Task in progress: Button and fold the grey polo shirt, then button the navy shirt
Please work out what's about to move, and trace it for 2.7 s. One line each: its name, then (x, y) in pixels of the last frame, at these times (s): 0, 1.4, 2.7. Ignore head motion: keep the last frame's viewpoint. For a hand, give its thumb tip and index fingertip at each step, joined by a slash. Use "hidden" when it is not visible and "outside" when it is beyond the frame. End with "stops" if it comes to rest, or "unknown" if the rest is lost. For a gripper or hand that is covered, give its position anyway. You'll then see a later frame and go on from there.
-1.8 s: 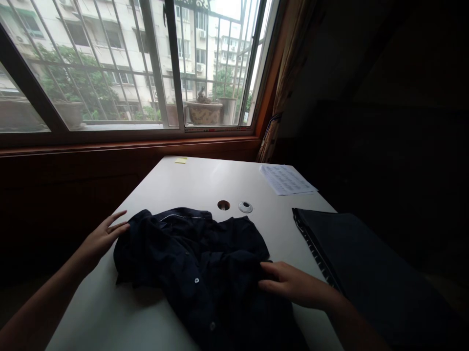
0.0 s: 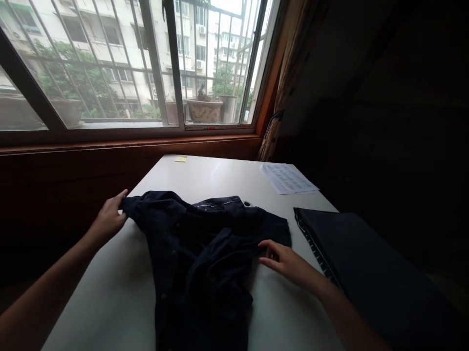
navy short-sleeved button shirt: (207, 263) (198, 259) (216, 262)
left hand: (132, 208)/(127, 194) (143, 317)/(160, 292) (162, 218)/(164, 210)
right hand: (260, 259)/(260, 252) (266, 266)/(257, 259) (264, 224)/(267, 223)

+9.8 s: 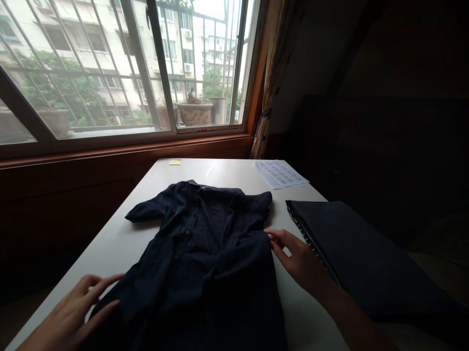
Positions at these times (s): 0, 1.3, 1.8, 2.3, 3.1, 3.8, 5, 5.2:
navy short-sleeved button shirt: (209, 261) hidden (211, 261) (207, 258) (212, 255) (209, 256) (203, 244) (203, 246)
right hand: (274, 245)/(265, 236) (305, 297)/(279, 259) (238, 210)/(243, 200) (209, 201)/(201, 191) (252, 204)/(255, 197) (269, 198)/(267, 196) (207, 195)/(204, 190) (196, 222)/(194, 217)

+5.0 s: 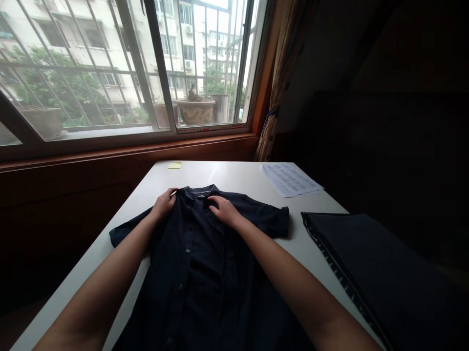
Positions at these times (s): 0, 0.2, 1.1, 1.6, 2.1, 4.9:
navy short-sleeved button shirt: (207, 265) (207, 271) (206, 290) (207, 298) (208, 303) hidden
left hand: (174, 196)/(177, 190) (158, 216)/(163, 211) (132, 234)/(143, 223) (133, 262)/(135, 251) outside/(140, 335) unknown
right hand: (211, 207)/(207, 201) (199, 244)/(196, 237) (199, 308)/(201, 284) outside/(186, 327) outside unknown

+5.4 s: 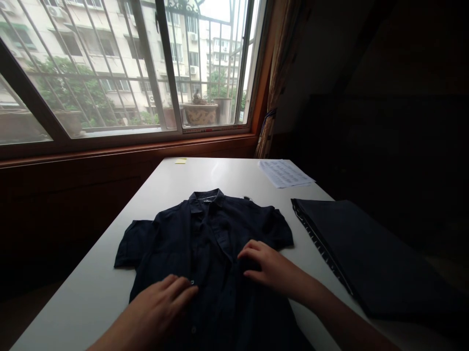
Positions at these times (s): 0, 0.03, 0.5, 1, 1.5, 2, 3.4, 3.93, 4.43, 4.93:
navy short-sleeved button shirt: (211, 275) (212, 275) (209, 276) (212, 279) (214, 274) (215, 271) (217, 269) (217, 266) (215, 265) (214, 262)
left hand: (175, 311)/(196, 294) (175, 297)/(196, 279) (162, 286)/(173, 288) (189, 253)/(199, 248) (198, 237)/(205, 232) (204, 235)/(208, 234) (208, 224)/(210, 225) (212, 228)/(215, 229) (210, 230)/(213, 231) (206, 233)/(216, 231)
right hand: (250, 275)/(241, 264) (246, 271)/(237, 258) (250, 277)/(245, 281) (239, 246)/(234, 247) (224, 229)/(217, 226) (224, 224)/(219, 225) (223, 225)/(219, 227) (225, 222)/(220, 224) (220, 229)/(217, 230) (222, 226)/(216, 229)

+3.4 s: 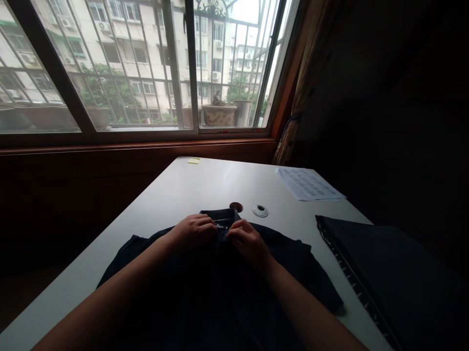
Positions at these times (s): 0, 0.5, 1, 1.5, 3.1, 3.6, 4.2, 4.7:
navy short-sleeved button shirt: (220, 291) (220, 286) (218, 283) (218, 280) stops
left hand: (215, 233)/(217, 234) (219, 238)/(222, 240) (217, 240)/(220, 241) (212, 242)/(223, 241) (220, 237)/(220, 238) stops

